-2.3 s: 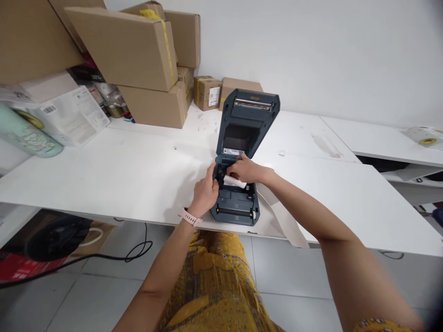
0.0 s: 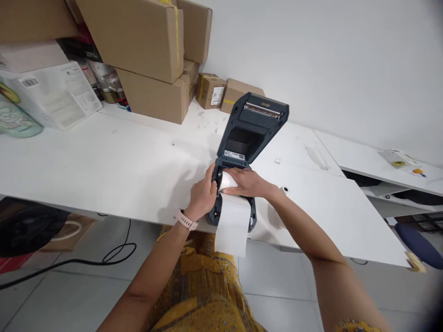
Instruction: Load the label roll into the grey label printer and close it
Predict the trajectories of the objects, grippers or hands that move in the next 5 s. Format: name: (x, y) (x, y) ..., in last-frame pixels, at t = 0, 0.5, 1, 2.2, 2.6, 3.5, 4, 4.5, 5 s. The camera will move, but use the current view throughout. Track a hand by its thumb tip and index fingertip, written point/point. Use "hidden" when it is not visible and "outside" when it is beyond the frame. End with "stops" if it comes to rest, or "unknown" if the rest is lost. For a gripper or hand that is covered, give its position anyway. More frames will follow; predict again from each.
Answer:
grey label printer with hinged lid: (237, 161) (237, 160) (240, 161) (238, 190) (238, 189) (237, 193) stops
left hand: (214, 181)/(214, 164) (215, 181)/(215, 166) (234, 205)/(238, 192) (223, 199)/(207, 179) (223, 202)/(213, 182) (239, 253)/(227, 254) (233, 249)/(225, 248) (224, 218)/(212, 191) (227, 217)/(209, 189)
right hand: (223, 193)/(223, 172) (219, 240)/(222, 206) (235, 240)/(228, 214) (254, 214)/(254, 206) (253, 213)/(264, 192) (254, 213)/(262, 193) (241, 211)/(236, 207) (247, 218)/(255, 199) (251, 222)/(262, 200)

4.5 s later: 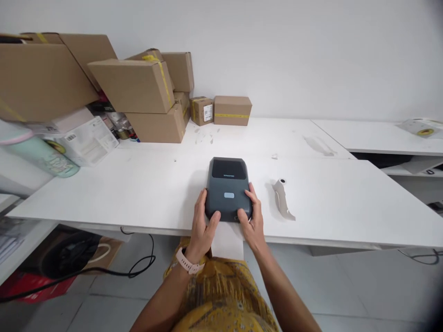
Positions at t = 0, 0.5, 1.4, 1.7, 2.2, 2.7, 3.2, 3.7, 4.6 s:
grey label printer with hinged lid: (228, 188) (229, 188) (228, 163) stops
large white label roll: (228, 181) (228, 181) (228, 181) (228, 181) (225, 181) (265, 164) (257, 172) stops
small white paper roll: (280, 186) (280, 186) (280, 186) (280, 186) (280, 186) (280, 186) (280, 186) (262, 187) (225, 189)
left hand: (217, 212)/(204, 191) (220, 211)/(204, 190) (216, 181)/(211, 169) (212, 186)/(211, 168) (210, 187)/(211, 166) (210, 186)/(210, 165) (210, 186)/(211, 165) (210, 186)/(211, 165) (214, 183)/(209, 169)
right hand: (238, 209)/(244, 192) (244, 213)/(253, 193) (248, 117)/(253, 108) (239, 140)/(246, 127) (222, 190)/(217, 168) (260, 170)/(259, 148) (278, 172)/(274, 159) unknown

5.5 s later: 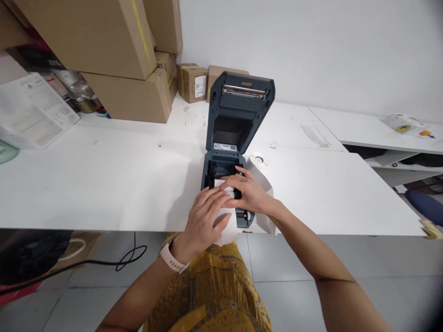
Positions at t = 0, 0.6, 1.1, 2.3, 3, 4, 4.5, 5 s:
grey label printer with hinged lid: (228, 153) (228, 153) (228, 153) (228, 153) (228, 184) (229, 185) (229, 181) (234, 169)
left hand: (229, 211)/(232, 197) (234, 223)/(232, 202) (239, 225)/(235, 200) (250, 252)/(248, 224) (207, 202)/(192, 180) (235, 228)/(226, 245) (196, 219)/(199, 205) (189, 178)/(191, 156)
right hand: (219, 206)/(219, 191) (225, 211)/(218, 192) (227, 209)/(219, 192) (308, 70)/(280, 72) (245, 213)/(235, 192) (247, 211)/(237, 196) (223, 215)/(228, 200) (271, 194)/(267, 146)

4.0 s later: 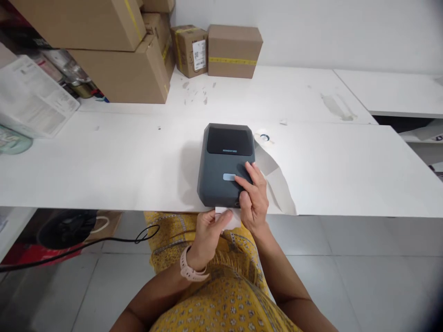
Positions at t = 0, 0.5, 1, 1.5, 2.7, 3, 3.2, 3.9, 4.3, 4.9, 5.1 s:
grey label printer with hinged lid: (227, 165) (226, 162) (227, 147) (228, 133) (228, 131) (229, 131) (229, 131) (226, 129) (224, 130) (225, 129) (226, 127)
large white label roll: (264, 142) (264, 142) (264, 142) (264, 142) (264, 142) (264, 142) (265, 141) (226, 156) stops
small white paper roll: (225, 166) (225, 166) (225, 166) (225, 166) (286, 160) (280, 163) stops
left hand: (233, 208)/(225, 224) (192, 200)/(195, 186) (179, 158)/(183, 135) (210, 161)/(204, 145) (206, 161)/(204, 140) (206, 160)/(205, 141) (206, 160)/(207, 142) stops
right hand: (245, 192)/(234, 177) (220, 196)/(226, 181) (266, 172)/(265, 116) (250, 42)/(259, 21) (288, 163)/(285, 152) (296, 154)/(291, 137) (268, 152)/(262, 132) (226, 171)/(225, 150) (217, 170)/(215, 150) (212, 222)/(211, 186) (209, 224)/(209, 186)

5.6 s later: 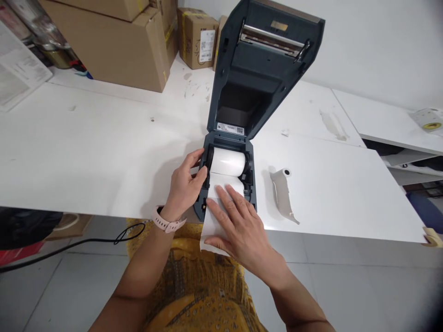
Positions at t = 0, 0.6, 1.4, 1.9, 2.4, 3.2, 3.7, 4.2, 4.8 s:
grey label printer with hinged lid: (233, 134) (234, 134) (234, 134) (234, 166) (233, 174) (232, 172) (232, 173) (232, 172) (232, 179)
left hand: (205, 166)/(205, 149) (246, 228)/(247, 197) (236, 256)/(239, 226) (171, 250)/(185, 241) (214, 190)/(194, 158) (207, 232)/(215, 232) (222, 229)/(217, 250) (187, 221)/(188, 200) (221, 217)/(194, 172)
right hand: (203, 241)/(206, 201) (212, 235)/(211, 214) outside/(375, 56) (317, 177)/(271, 152) (248, 210)/(269, 181) (249, 208)/(245, 188) (250, 209)/(241, 191) (230, 211)/(227, 198) (263, 237)/(262, 188)

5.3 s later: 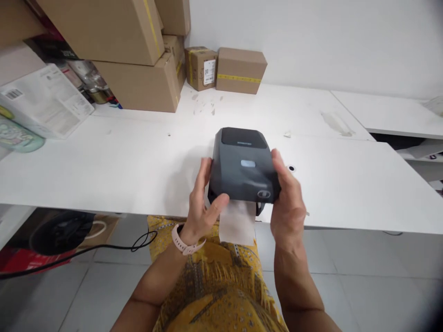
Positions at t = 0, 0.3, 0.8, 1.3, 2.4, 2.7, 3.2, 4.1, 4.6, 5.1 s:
grey label printer with hinged lid: (242, 168) (238, 143) (238, 142) (238, 139) (237, 142) (237, 140) stops
large white label roll: (234, 164) (234, 164) (234, 164) (232, 162) (270, 150) stops
small white paper roll: (291, 170) (291, 170) (291, 170) (291, 170) (291, 170) (289, 162) (235, 157) (221, 165) stops
left hand: (227, 195)/(207, 157) (219, 148)/(213, 132) (221, 166)/(215, 141) (217, 169)/(209, 141) (217, 167)/(214, 142) (218, 168)/(213, 143) (219, 168)/(215, 145) (222, 168)/(216, 143) stops
right hand: (297, 211)/(274, 160) (286, 65)/(261, 72) (238, 67)/(243, 63) (228, 175)/(214, 142) (297, 155)/(291, 139) (290, 174)/(280, 168) (249, 178)/(237, 167) (233, 182)/(231, 180) (231, 177)/(231, 182) (229, 187)/(230, 181)

